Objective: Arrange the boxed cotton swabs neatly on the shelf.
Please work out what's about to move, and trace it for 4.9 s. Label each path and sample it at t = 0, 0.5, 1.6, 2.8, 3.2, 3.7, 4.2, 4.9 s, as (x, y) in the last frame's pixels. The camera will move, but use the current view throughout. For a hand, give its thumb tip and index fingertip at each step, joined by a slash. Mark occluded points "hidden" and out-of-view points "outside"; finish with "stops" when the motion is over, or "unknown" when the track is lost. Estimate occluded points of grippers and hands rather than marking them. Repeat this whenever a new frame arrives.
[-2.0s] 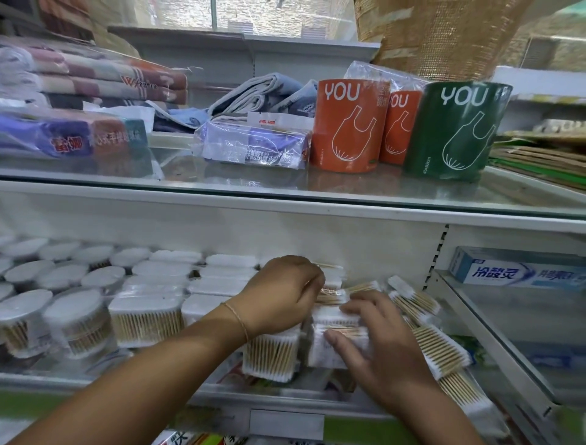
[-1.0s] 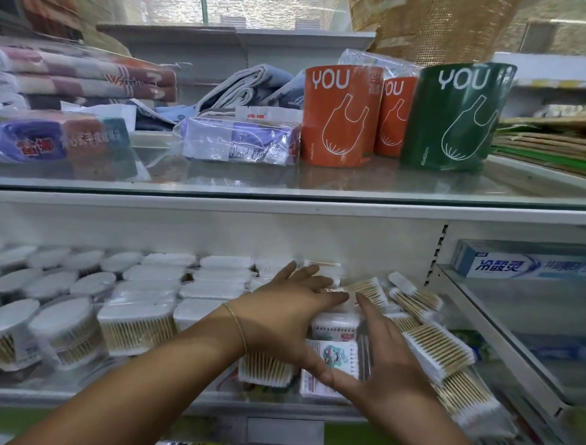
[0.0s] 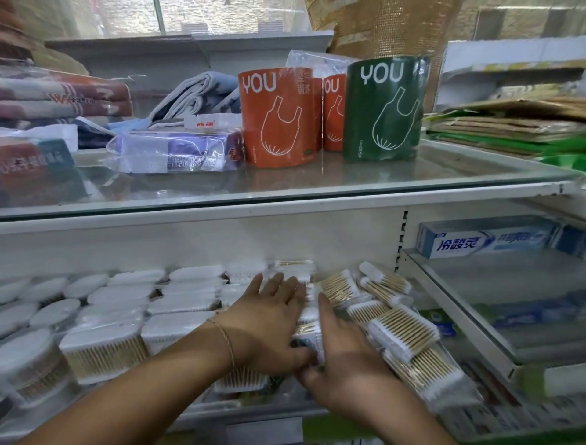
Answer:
cotton swab pack with printed label: (309, 339) (299, 348) stops
clear pack of cotton swabs: (380, 293) (380, 293) (380, 293) (380, 293) (356, 292) (350, 291) (384, 251) (361, 285)
clear pack of cotton swabs: (385, 278) hidden (376, 276) (353, 269) (356, 257) (343, 255) (342, 248) (350, 259)
clear pack of cotton swabs: (337, 287) (337, 287) (360, 273) (348, 256) (348, 239) (336, 238) (330, 234) (343, 249)
left hand: (317, 348)/(309, 278) (344, 305)/(321, 264) (341, 291)/(349, 275) (355, 289)/(354, 244) (350, 260)/(353, 224) (339, 263)/(338, 222) (335, 252)/(330, 235) (346, 273)/(346, 245)
right hand: (299, 360)/(322, 281) (342, 309)/(340, 235) (383, 282)/(369, 248) (357, 279)/(357, 263) (367, 294)/(359, 280) (334, 297)/(340, 283) (385, 257)/(384, 239) (360, 290)/(365, 273)

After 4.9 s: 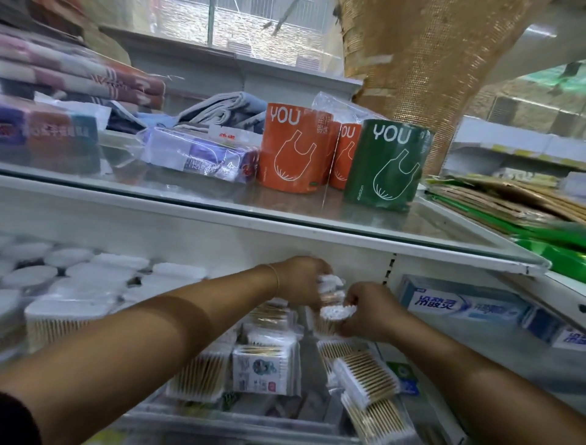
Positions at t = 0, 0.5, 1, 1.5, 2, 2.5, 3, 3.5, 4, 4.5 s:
clear pack of cotton swabs: (366, 376) (366, 376) (337, 365) (331, 367) (332, 348) (331, 353) (322, 349) (317, 349) (320, 355) (326, 348)
clear pack of cotton swabs: (380, 419) (380, 419) (380, 419) (380, 419) (380, 419) (380, 419) (380, 419) (380, 419) (371, 416) (350, 390)
clear pack of cotton swabs: (339, 354) (339, 354) (322, 364) (317, 363) (322, 338) (331, 328) (325, 321) (323, 323) hidden hidden
clear pack of cotton swabs: (335, 318) (330, 319) (329, 322) (328, 313) (328, 310) (328, 308) (327, 302) hidden hidden hidden
clear pack of cotton swabs: (327, 282) (331, 287) (330, 289) (332, 290) (333, 291) (335, 293) (326, 289) stops
left hand: (325, 305)/(331, 278) (333, 314)/(323, 289) (332, 313)/(326, 286) (329, 301)/(320, 287) (327, 319)/(331, 286) (310, 307)/(313, 299) (312, 281)/(319, 273) (318, 313)/(330, 298) (338, 329)/(331, 314) (327, 364)/(333, 315)
right hand: (334, 325)/(342, 309) (342, 331)/(351, 298) (335, 357)/(352, 336) (328, 358)/(346, 325) (333, 349)/(335, 304) (329, 366)/(337, 335) (306, 350)/(324, 303) (299, 352)/(315, 300) (358, 416)/(355, 356) (332, 406)/(343, 357)

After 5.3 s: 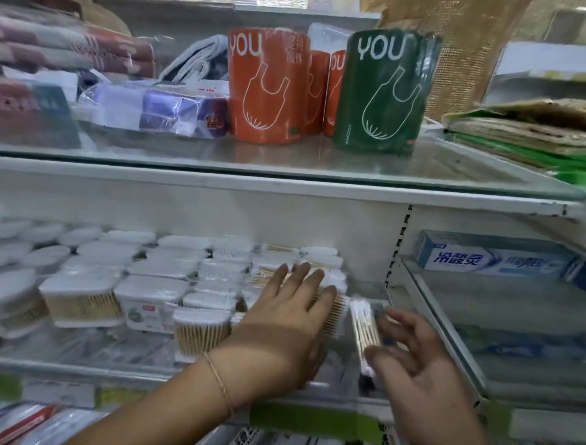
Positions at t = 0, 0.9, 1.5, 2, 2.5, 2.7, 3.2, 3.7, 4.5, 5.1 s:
clear pack of cotton swabs: (365, 335) (390, 281) (368, 244) (360, 281) (365, 279) (366, 277) (366, 273) (359, 268) (367, 268) (364, 269)
left hand: (333, 330)/(340, 273) (384, 278)/(399, 237) (360, 248)/(346, 228) (355, 260)/(350, 256) (354, 262)/(349, 260) (350, 262)/(345, 262) (351, 262)/(339, 271) (353, 259)/(339, 266) (346, 257)/(346, 260) (322, 265)/(316, 271)
right hand: (361, 349)/(375, 310) (395, 285)/(402, 248) (389, 247)/(396, 226) (368, 270)/(359, 245) (367, 268)/(362, 249) (366, 266)/(361, 256) (372, 270)/(366, 254) (367, 270)/(369, 254) (363, 272)/(372, 249) (323, 296)/(328, 286)

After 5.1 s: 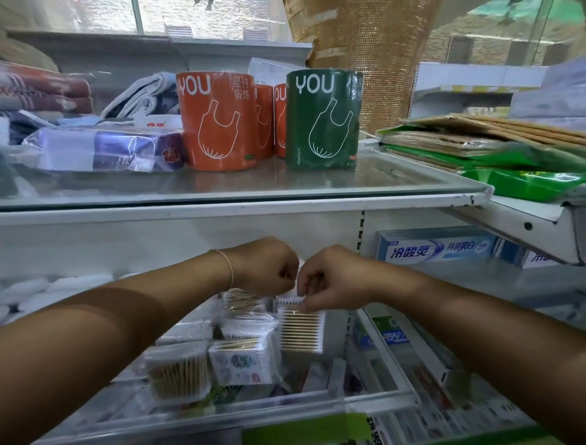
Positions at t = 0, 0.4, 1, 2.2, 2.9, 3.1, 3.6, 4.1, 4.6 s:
clear pack of cotton swabs: (301, 330) (304, 332) (325, 286) (348, 259) (338, 286) (337, 285) (335, 282) hidden hidden
clear pack of cotton swabs: (296, 308) (296, 308) (296, 308) (296, 308) (296, 308) (296, 308) (296, 308) (294, 320) (298, 316)
left hand: (292, 278)/(287, 285) (288, 285)/(288, 290) (311, 250)/(317, 262) (329, 247)/(323, 227) (323, 271)/(325, 266) (324, 271)/(326, 264) (305, 266)/(304, 262) (291, 297)/(293, 283) (297, 276)/(280, 292)
right hand: (298, 308)/(301, 298) (300, 332)/(298, 309) (328, 293)/(325, 270) (352, 256)/(349, 239) (334, 277)/(327, 259) (333, 275)/(325, 257) (326, 262)/(320, 243) (295, 303)/(294, 289) (312, 313)/(301, 298)

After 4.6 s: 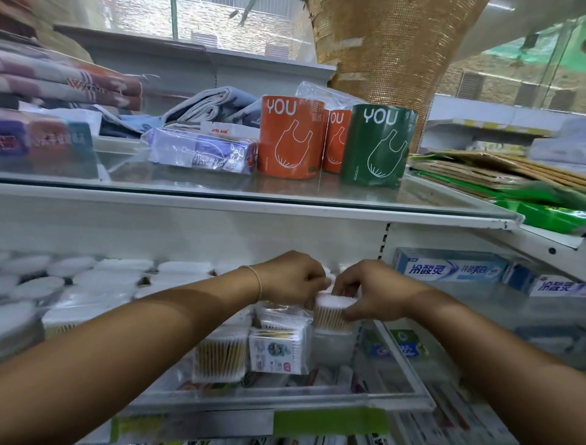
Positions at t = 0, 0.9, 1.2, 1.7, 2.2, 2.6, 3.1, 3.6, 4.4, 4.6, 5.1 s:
clear pack of cotton swabs: (334, 313) (353, 264) (363, 275) (360, 301) (360, 303) (360, 302) (360, 299) (361, 301) stops
clear pack of cotton swabs: (323, 302) (323, 302) (323, 302) (323, 302) (323, 302) (323, 302) (323, 302) (323, 305) (342, 259) (340, 265) (347, 265)
left hand: (330, 278)/(311, 292) (341, 260)/(346, 230) (363, 267)/(370, 235) (364, 291)/(363, 275) (359, 298)/(366, 280) (358, 296)/(364, 279) (346, 275)/(347, 267) (312, 281)/(310, 287) (331, 239)/(327, 249) (329, 250)/(330, 237) (332, 272)/(334, 225)
right hand: (341, 313)/(331, 299) (376, 267)/(376, 256) (368, 274)/(369, 235) (366, 295)/(368, 282) (368, 292)/(368, 280) (369, 292)/(369, 282) (366, 293)/(363, 268) (328, 297)/(325, 281) (345, 268)/(344, 255) (339, 278)/(339, 259) (360, 264)/(361, 239)

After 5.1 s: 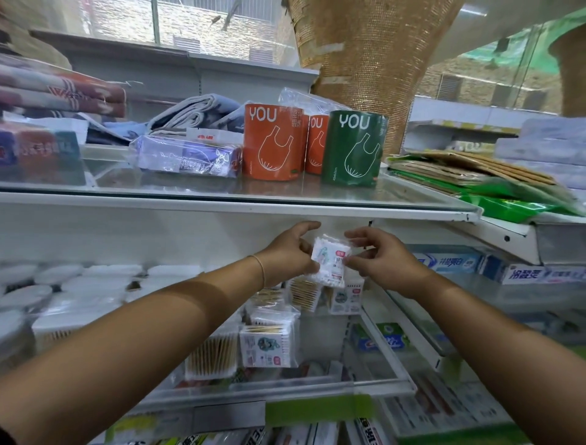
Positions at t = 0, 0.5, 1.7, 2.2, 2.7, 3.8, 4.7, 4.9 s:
clear pack of cotton swabs: (331, 261) (349, 294) (356, 302) (353, 309) (353, 309) (353, 309) hidden hidden
clear pack of cotton swabs: (304, 294) (304, 294) (304, 294) (309, 297) (318, 264) (355, 279) (356, 311) (355, 311)
left hand: (317, 268)/(319, 224) (345, 285)/(336, 284) (304, 269)/(304, 263) (306, 276)/(309, 276) (307, 218)/(312, 245) (346, 268)/(347, 244) (348, 298)/(351, 286) (343, 297)/(349, 275)
right hand: (343, 260)/(344, 236) (357, 287)/(353, 273) (348, 285)/(356, 281) (321, 290)/(312, 270) (328, 265)/(321, 257) (368, 286)/(378, 273) (365, 307)/(372, 291) (365, 307)/(372, 291)

